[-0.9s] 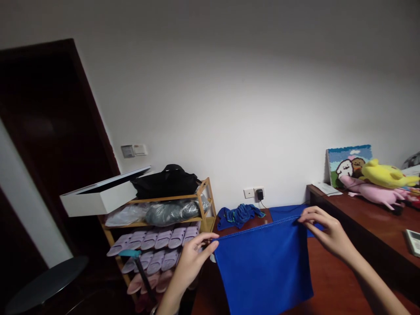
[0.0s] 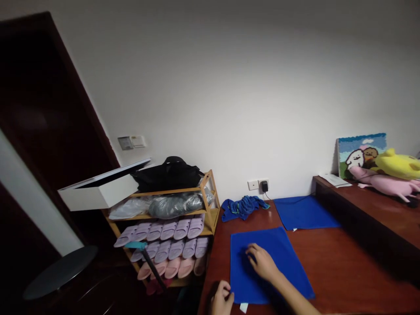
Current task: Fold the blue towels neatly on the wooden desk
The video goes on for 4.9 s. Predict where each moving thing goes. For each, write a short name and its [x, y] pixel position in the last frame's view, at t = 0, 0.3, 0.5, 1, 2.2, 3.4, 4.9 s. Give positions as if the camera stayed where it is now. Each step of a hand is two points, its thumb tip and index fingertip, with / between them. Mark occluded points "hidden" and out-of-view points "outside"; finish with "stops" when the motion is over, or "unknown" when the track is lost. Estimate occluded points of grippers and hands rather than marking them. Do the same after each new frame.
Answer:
left hand: [236, 289]/[231, 292] [226, 296]/[230, 298] [224, 295]/[229, 298] [226, 296]/[230, 296] [239, 298]/[233, 280] [240, 267]/[232, 255] [240, 249]/[233, 240]
right hand: [253, 256]/[247, 253] [293, 291]/[290, 275] [299, 300]/[294, 282] [296, 294]/[293, 276] [293, 270]/[291, 257] [286, 258]/[285, 248] [278, 239]/[278, 230]

